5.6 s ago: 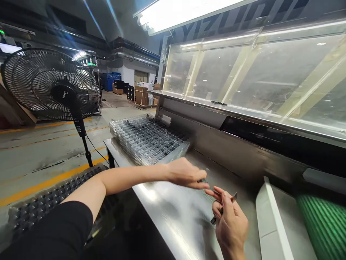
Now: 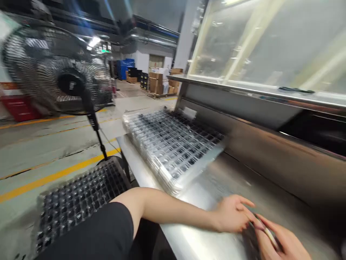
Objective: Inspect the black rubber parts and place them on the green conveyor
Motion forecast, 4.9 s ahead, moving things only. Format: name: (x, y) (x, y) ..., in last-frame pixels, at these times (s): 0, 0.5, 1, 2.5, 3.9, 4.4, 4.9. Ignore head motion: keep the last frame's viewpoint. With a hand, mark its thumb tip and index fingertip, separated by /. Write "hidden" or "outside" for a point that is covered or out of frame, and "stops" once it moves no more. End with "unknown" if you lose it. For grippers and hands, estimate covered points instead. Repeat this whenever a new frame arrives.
small metal trimming knife: (270, 235) (291, 247) (296, 253) (282, 235) (266, 242) (259, 235) (281, 251)
small black rubber part: hidden (272, 226) (274, 228) (284, 224) (242, 222) (245, 217) (252, 222)
left hand: (262, 224)/(255, 205) (277, 231)/(275, 222) (279, 232)/(278, 226) (294, 230)/(280, 217) (252, 215)/(240, 205) (254, 214)/(242, 205) (267, 218)/(256, 225)
right hand: (254, 219)/(253, 216) (279, 231)/(272, 226) (282, 233)/(272, 229) (293, 239)/(276, 242) (250, 228)/(250, 222) (257, 232)/(253, 221) (267, 231)/(263, 228)

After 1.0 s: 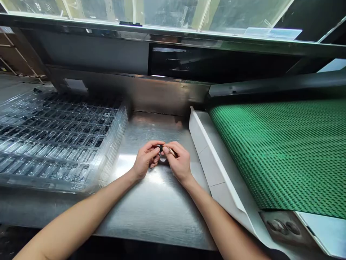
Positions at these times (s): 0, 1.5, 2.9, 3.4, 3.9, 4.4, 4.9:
small metal trimming knife: (171, 152) (163, 149) (160, 161) (158, 158) (166, 158) (165, 154) (172, 149)
small black rubber part: (161, 147) (159, 144) (153, 156) (154, 152) (154, 153) (153, 157) (151, 156)
left hand: (162, 149)/(163, 143) (161, 144)/(159, 139) (154, 148)/(149, 146) (155, 146)/(150, 145) (158, 144)/(157, 152) (158, 142)/(157, 140) (157, 145)/(161, 143)
right hand: (164, 147)/(161, 149) (165, 148)/(164, 155) (151, 160)/(152, 156) (155, 159)/(154, 152) (159, 153)/(157, 153) (157, 152)/(156, 150) (162, 148)/(163, 152)

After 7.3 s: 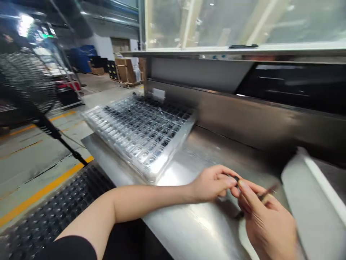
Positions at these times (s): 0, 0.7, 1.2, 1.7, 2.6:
small metal trimming knife: (261, 197) (243, 191) (249, 193) (248, 192) (251, 193)
small black rubber part: (236, 181) (235, 174) (236, 175) stops
left hand: (245, 183)/(241, 180) (242, 174)/(239, 171) (242, 175)/(241, 173) stops
right hand: (240, 182)/(238, 182) (239, 183)/(233, 189) (240, 183)/(236, 192) (240, 184)/(235, 193) (247, 184)/(238, 191)

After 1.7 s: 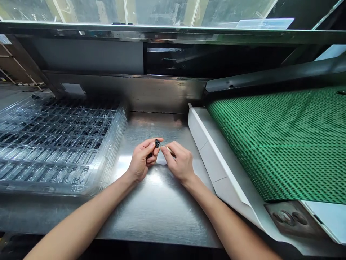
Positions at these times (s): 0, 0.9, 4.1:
small metal trimming knife: (169, 149) (170, 149) (163, 155)
left hand: (158, 142)/(162, 140) (158, 142)/(162, 139) (22, 88)/(26, 85)
right hand: (162, 147)/(164, 154) (165, 145)/(165, 152) (159, 154)/(160, 155)

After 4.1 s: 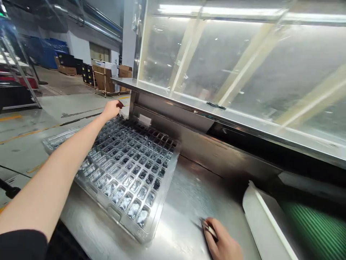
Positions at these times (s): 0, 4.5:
small metal trimming knife: (210, 230) (213, 245)
right hand: (205, 225)/(204, 225) (200, 234)/(202, 233)

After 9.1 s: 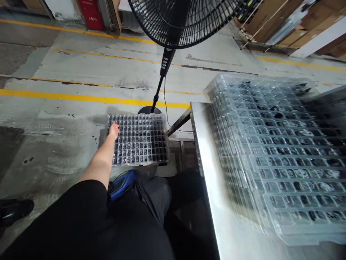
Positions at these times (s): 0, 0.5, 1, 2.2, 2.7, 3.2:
left hand: (114, 120)/(118, 122) (117, 101)/(119, 102) outside outside outside outside

